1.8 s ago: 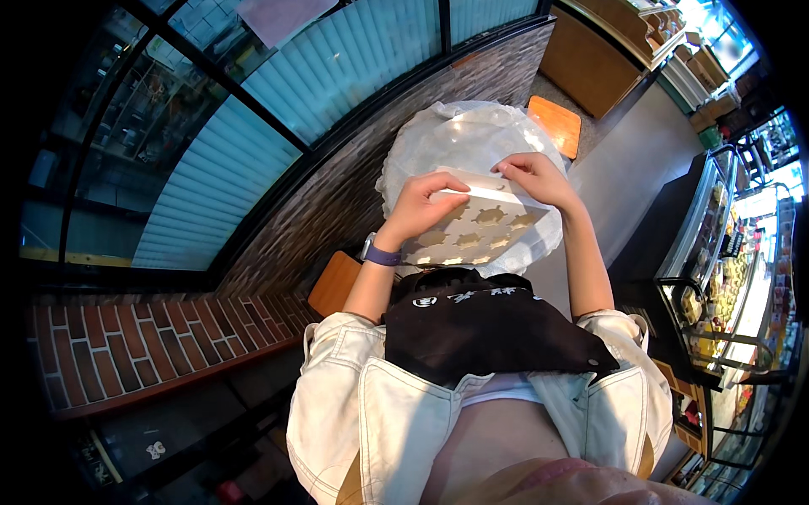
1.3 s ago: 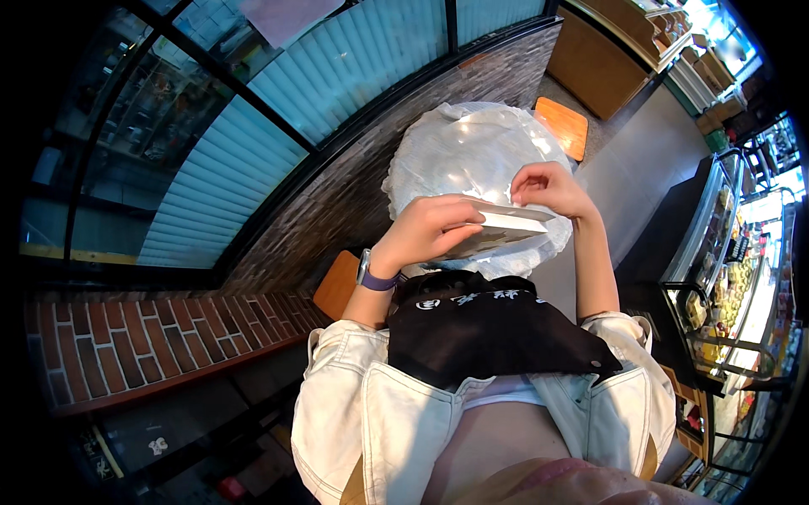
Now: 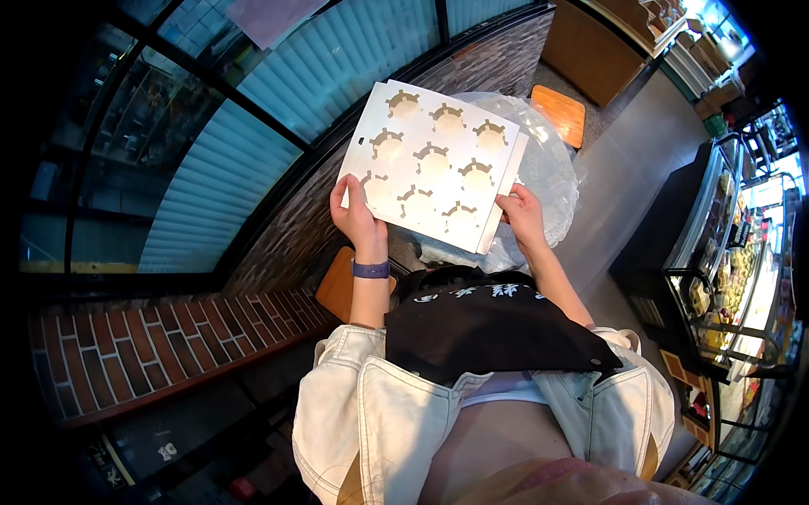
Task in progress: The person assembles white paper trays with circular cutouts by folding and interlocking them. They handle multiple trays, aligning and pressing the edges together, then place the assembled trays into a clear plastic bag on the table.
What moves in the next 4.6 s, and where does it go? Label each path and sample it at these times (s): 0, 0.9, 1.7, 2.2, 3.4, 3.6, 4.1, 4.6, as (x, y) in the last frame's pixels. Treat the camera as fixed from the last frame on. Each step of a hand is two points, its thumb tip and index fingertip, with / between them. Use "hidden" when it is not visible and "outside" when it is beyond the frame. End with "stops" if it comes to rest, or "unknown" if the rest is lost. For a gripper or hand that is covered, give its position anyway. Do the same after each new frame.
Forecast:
left hand: (350, 177)/(350, 176) (350, 181)/(350, 179) (352, 186)/(353, 184) (351, 187)/(352, 185) (347, 186)/(347, 185) (348, 186)/(346, 186) (370, 182)/(361, 174) (388, 192)/(376, 180)
right hand: (497, 196)/(496, 193) (499, 192)/(495, 188) (505, 191)/(502, 179) (508, 187)/(502, 179) (495, 192)/(491, 184) (494, 194)/(495, 188) (476, 204)/(499, 179) (495, 192)/(518, 170)

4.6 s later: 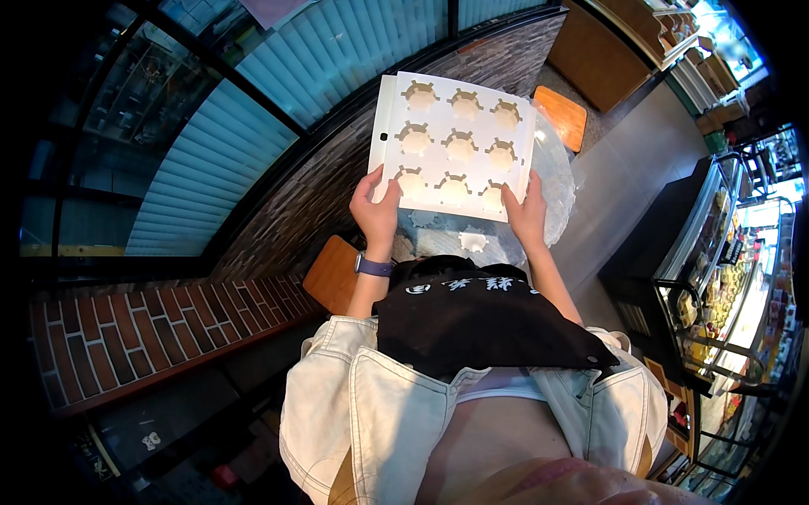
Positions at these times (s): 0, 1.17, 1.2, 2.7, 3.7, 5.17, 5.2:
white paper tray with nine cutouts: (456, 148) (478, 192) (479, 196) stops
left hand: (395, 180)/(383, 167) (435, 215)/(422, 195) (439, 221)/(428, 200) (452, 218)/(453, 216) (454, 228)/(445, 227) (455, 220)/(447, 218) (456, 220)/(447, 217)
right hand: (504, 188)/(527, 169) (503, 218)/(505, 210) (505, 222)/(506, 214) (505, 232)/(505, 218) (493, 236)/(499, 224) (506, 218)/(511, 205) (507, 216)/(513, 202)

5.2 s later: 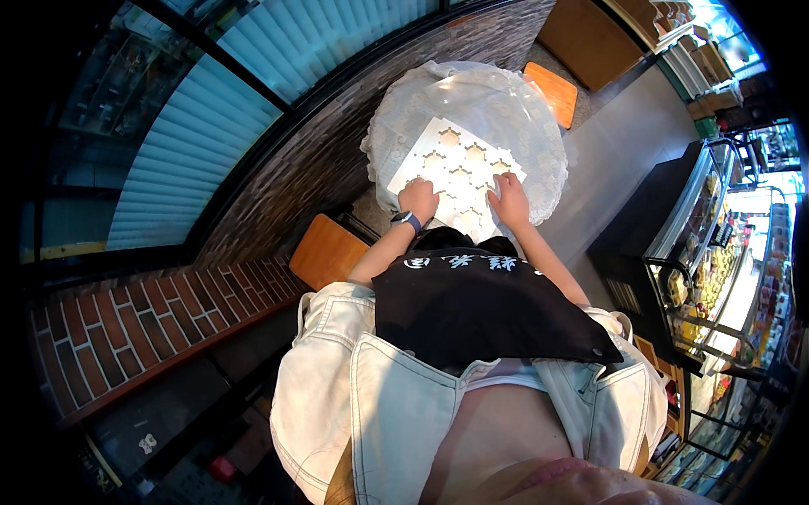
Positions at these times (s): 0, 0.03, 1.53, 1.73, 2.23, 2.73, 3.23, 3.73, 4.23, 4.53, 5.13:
left hand: (437, 196)/(428, 193) (437, 196)/(429, 193) (422, 182)/(422, 182) (425, 184)/(425, 184) (424, 187)/(428, 179) (417, 186)/(420, 182) (420, 187)/(418, 184) (422, 197)/(421, 189) (430, 168)/(429, 167) (431, 171)/(430, 170) (426, 174)/(430, 166)
right hand: (489, 193)/(495, 180) (490, 191)/(496, 177) (499, 192)/(502, 182) (499, 192)/(502, 184) (497, 191)/(503, 185) (486, 217)/(491, 208) (488, 217)/(492, 208) (497, 213)/(498, 203) (499, 213)/(500, 196) (499, 214)/(498, 195) (479, 182)/(475, 167)

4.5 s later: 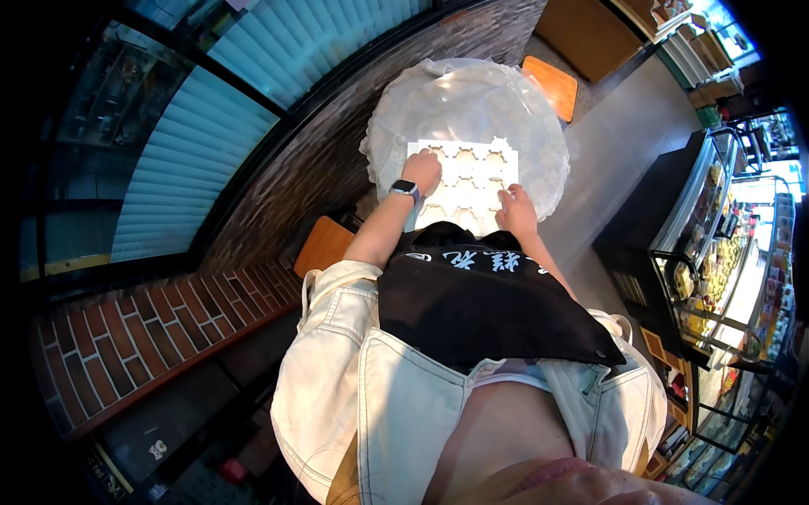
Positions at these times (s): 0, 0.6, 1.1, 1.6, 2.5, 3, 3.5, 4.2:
white paper tray with nine cutouts: (464, 186) (464, 178) (461, 179) (461, 177) (455, 174) (441, 172) (436, 162) (461, 166)
clear plastic sleeve: hidden hidden hidden hidden (483, 150) (493, 148) (541, 118) (465, 137)
left hand: (433, 170)/(431, 170) (428, 174)/(431, 165) (429, 168)/(429, 167) (431, 167)/(429, 166) (415, 189)/(392, 180) (397, 182)/(393, 185) (400, 182)/(394, 187) (349, 119)/(412, 117)
right hand: (502, 212)/(500, 193) (481, 181)/(477, 165) (473, 178)/(473, 167) (469, 176)/(471, 169) (535, 179)/(556, 186) (560, 166)/(561, 174) (603, 129)/(599, 135) (544, 195)/(565, 208)

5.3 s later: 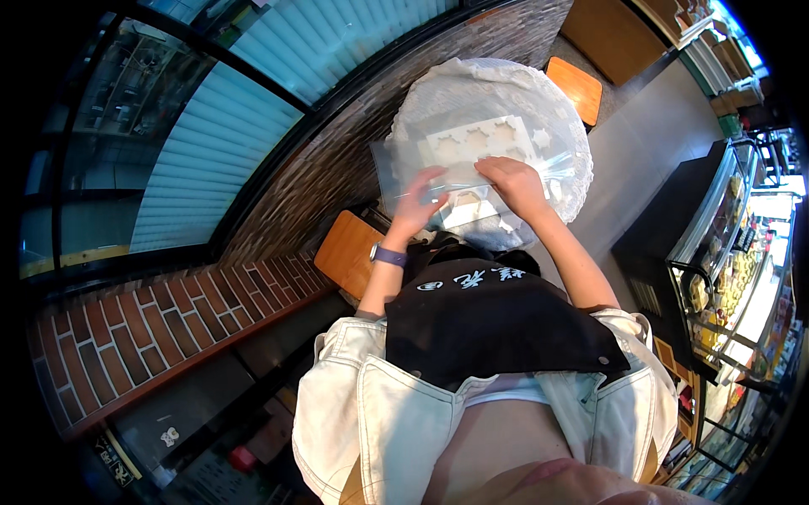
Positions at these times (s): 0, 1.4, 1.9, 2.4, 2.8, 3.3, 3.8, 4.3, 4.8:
clear plastic sleeve: (468, 174) (464, 156) (486, 151) (468, 193) (470, 201) (455, 166) (490, 195) (502, 176) (518, 167)
left hand: (444, 194)/(442, 172) (426, 106)/(454, 121) (450, 88)/(452, 98) (459, 132)/(443, 120) (410, 165)/(409, 171) (439, 116)/(440, 112) (455, 135)/(446, 119) (465, 106)/(457, 105) (530, 115)/(504, 10)
right hand: (489, 181)/(480, 166) (475, 203)/(449, 195) (489, 209)/(462, 196) (484, 230)/(463, 217) (483, 242)/(470, 231) (474, 165)/(502, 72) (478, 163)/(494, 146) (528, 139)/(542, 140) (548, 131)/(538, 115)

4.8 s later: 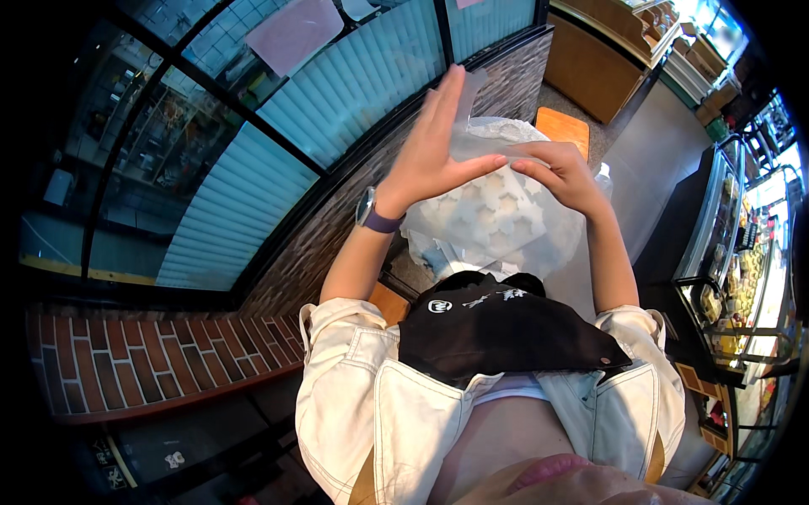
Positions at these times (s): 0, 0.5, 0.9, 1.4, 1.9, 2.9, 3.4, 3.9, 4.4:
clear plastic sleeve: (496, 202) (500, 185) (495, 185) (494, 157) (499, 178) (511, 205) (496, 220) (488, 205) (475, 205)
left hand: (498, 155)/(465, 73) (443, 132)/(453, 106) (424, 129)/(420, 107) (441, 139)/(413, 100) (506, 146)/(479, 92) (492, 160)/(488, 146) (440, 179)/(437, 176) (416, 177)/(416, 174) (423, 174)/(420, 163)
right hand: (517, 167)/(509, 157) (572, 139)/(596, 125) (556, 153)/(556, 129) (550, 146)/(565, 106) (527, 158)/(535, 103) (505, 176)/(500, 142) (517, 197)/(532, 185) (543, 177)/(577, 164) (510, 184)/(514, 174)

